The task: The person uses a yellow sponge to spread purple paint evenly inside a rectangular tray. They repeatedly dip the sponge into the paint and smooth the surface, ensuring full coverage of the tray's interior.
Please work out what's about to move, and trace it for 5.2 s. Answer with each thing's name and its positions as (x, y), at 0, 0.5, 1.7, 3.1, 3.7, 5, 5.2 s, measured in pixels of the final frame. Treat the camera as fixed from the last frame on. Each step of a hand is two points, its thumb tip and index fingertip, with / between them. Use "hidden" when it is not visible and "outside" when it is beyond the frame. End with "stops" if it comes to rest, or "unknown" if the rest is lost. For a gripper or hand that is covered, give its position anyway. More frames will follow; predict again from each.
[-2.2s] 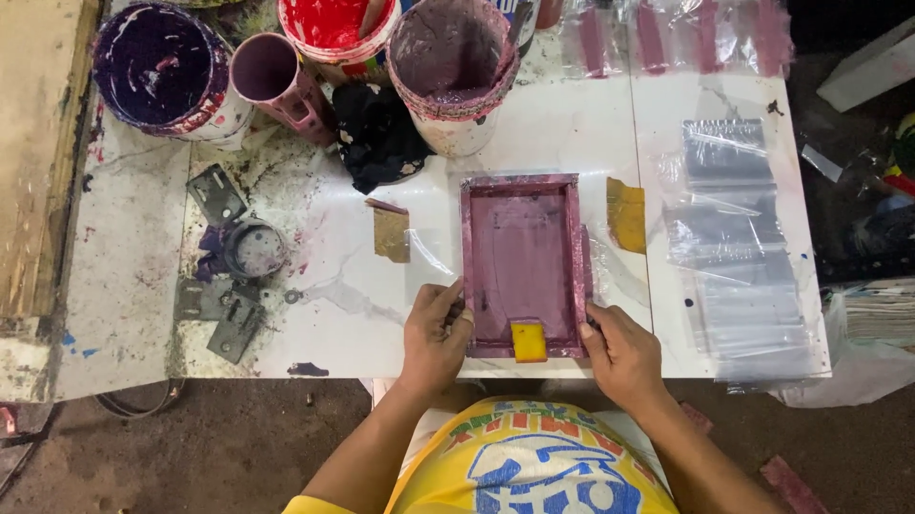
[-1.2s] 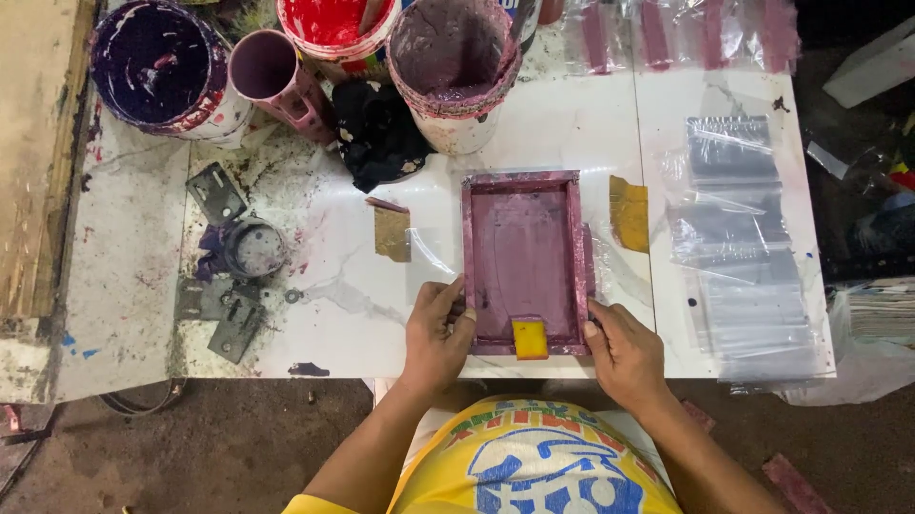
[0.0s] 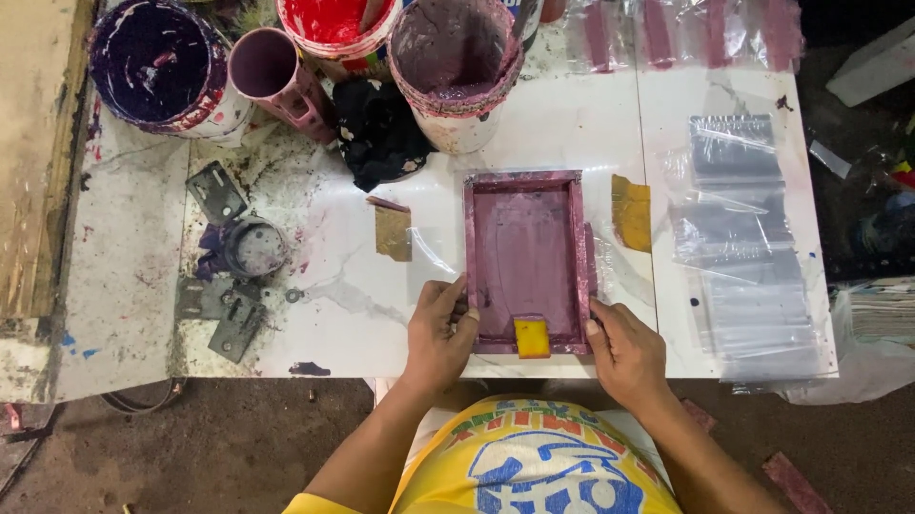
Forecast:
left hand: (469, 312)/(464, 277) (469, 313)/(463, 277) (471, 312)/(465, 276) (471, 301)/(473, 274) (444, 280)/(434, 245) (456, 297)/(448, 266) (457, 299)/(448, 273)
right hand: (590, 322)/(586, 307) (590, 321)/(585, 308) (589, 318)/(583, 303) (581, 315)/(577, 299) (630, 303)/(628, 280) (632, 304)/(635, 288) (627, 307)/(630, 292)

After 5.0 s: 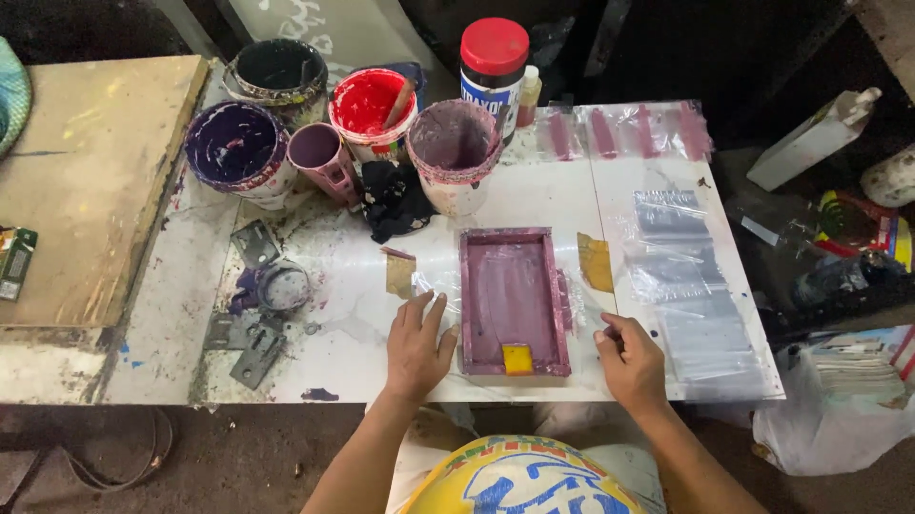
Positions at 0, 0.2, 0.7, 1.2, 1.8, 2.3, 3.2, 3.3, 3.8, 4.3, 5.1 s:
small yellow squeegee sponge: (518, 358) (518, 358) (518, 358) (513, 358) (518, 339) (524, 322) (491, 248) (490, 250) (485, 285) (501, 338) (526, 259)
left hand: (453, 326)/(447, 298) (454, 328)/(447, 304) (472, 333)/(467, 303) (480, 340)/(469, 303) (486, 341)/(472, 306) (500, 366)/(473, 308) (502, 379)/(470, 306) stops
right hand: (601, 333)/(603, 320) (597, 336)/(599, 323) (580, 350)/(578, 337) (510, 379)/(511, 357) (519, 344)/(518, 336) (528, 326)/(530, 321) (494, 246)/(499, 249) (493, 248)/(501, 253) (485, 284)/(493, 289) (498, 335)/(512, 335) (526, 258)/(531, 251)

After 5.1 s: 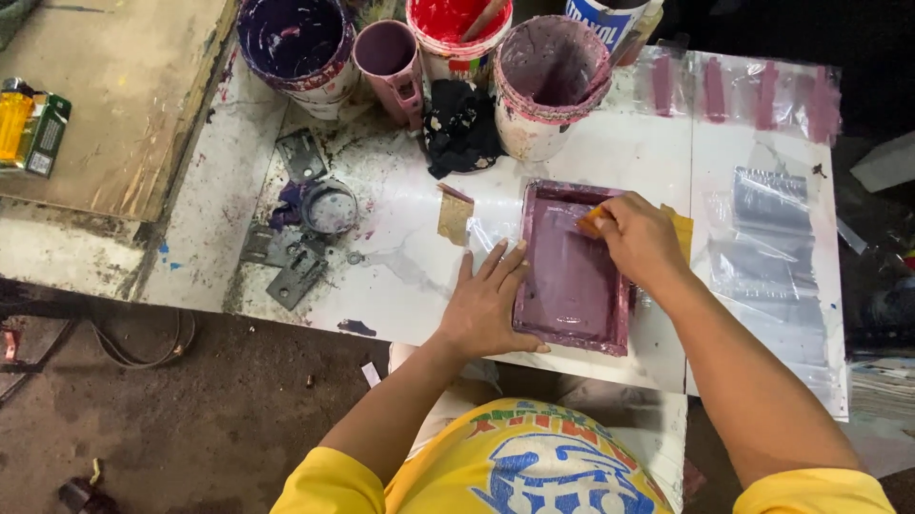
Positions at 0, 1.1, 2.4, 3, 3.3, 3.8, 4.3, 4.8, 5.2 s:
small yellow squeegee sponge: (593, 221) (581, 223) (580, 220) (574, 244) (567, 301) (597, 232) (571, 257) (567, 324) (598, 221)
right hand: (595, 221)/(601, 214) (584, 231)/(589, 225) (583, 226)/(583, 217) (576, 249)/(575, 248) (575, 309)/(569, 307) (598, 239)/(605, 232) (572, 261)/(574, 262) (573, 322)/(578, 327) (598, 227)/(604, 218)

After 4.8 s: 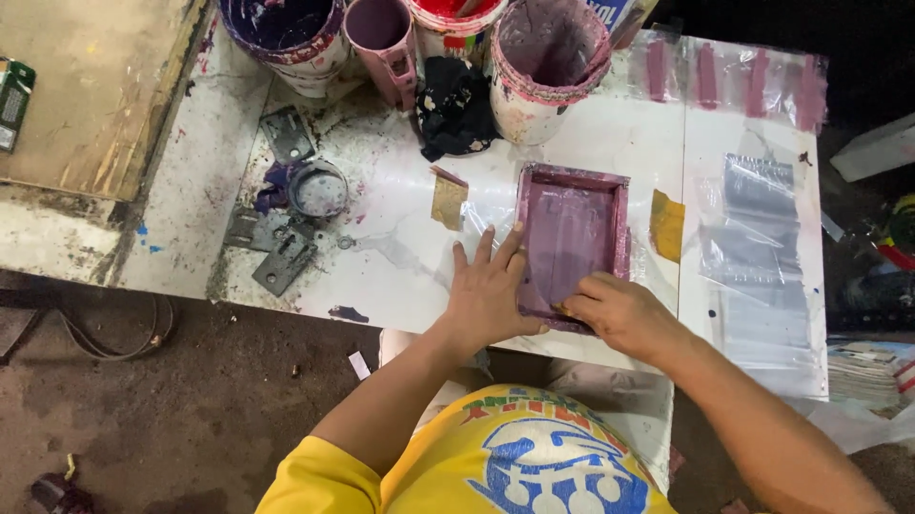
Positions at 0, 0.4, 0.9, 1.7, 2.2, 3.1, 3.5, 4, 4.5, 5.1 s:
small yellow squeegee sponge: (563, 310) (593, 207) (565, 197) (580, 233) (558, 190) (579, 257) (571, 207) (577, 209) (594, 194) (568, 221)
right hand: (569, 308)/(573, 313) (594, 213)/(599, 204) (567, 200)/(569, 201) (583, 235)/(588, 228) (561, 193)/(563, 192) (580, 259)/(580, 255) (574, 211)/(576, 210) (575, 214)/(580, 210) (590, 198)/(599, 197) (573, 225)/(573, 226)

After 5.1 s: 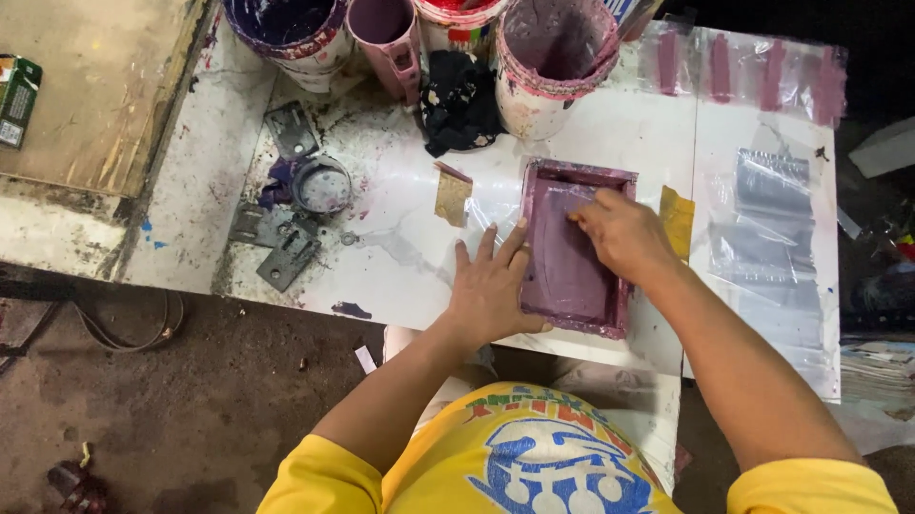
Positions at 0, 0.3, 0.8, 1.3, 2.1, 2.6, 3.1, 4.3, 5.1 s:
small yellow squeegee sponge: (575, 217) (570, 270) (583, 235) (569, 191) (587, 262) (589, 180) (578, 182) (546, 242) (585, 248)
right hand: (579, 221)/(580, 222) (576, 275)/(573, 273) (583, 242)/(588, 235) (572, 193)/(574, 192) (582, 268)/(584, 262) (595, 187)/(602, 191) (576, 189)/(582, 193) (552, 243)/(553, 247) (593, 253)/(590, 253)

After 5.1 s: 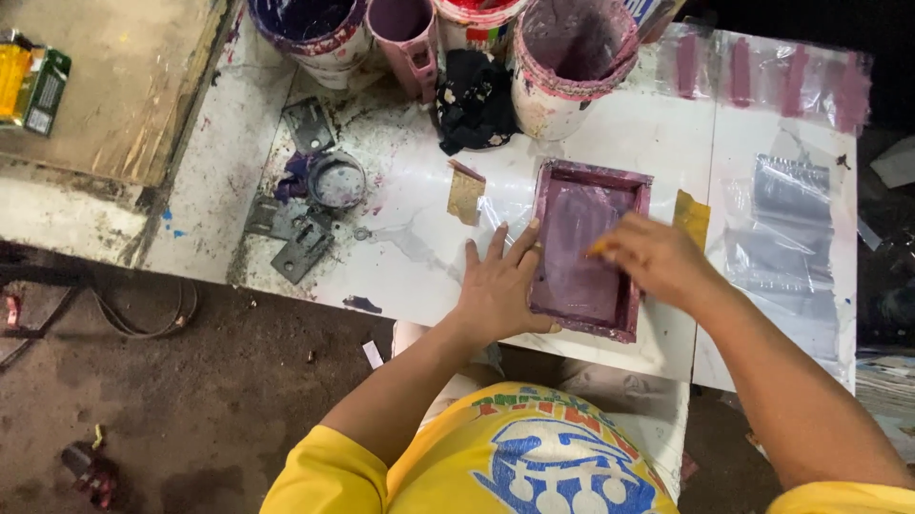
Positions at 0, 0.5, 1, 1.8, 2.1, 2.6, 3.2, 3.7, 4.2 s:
small yellow squeegee sponge: (598, 248) (585, 215) (591, 264) (583, 288) (600, 255) (592, 226) (591, 272) (579, 208) (571, 295)
right hand: (605, 254)/(602, 254) (590, 219)/(593, 216) (598, 265)/(596, 260) (584, 294)/(586, 288) (598, 260)/(600, 253) (589, 233)/(591, 229) (592, 273)/(596, 267) (583, 217)/(585, 211) (579, 297)/(582, 302)

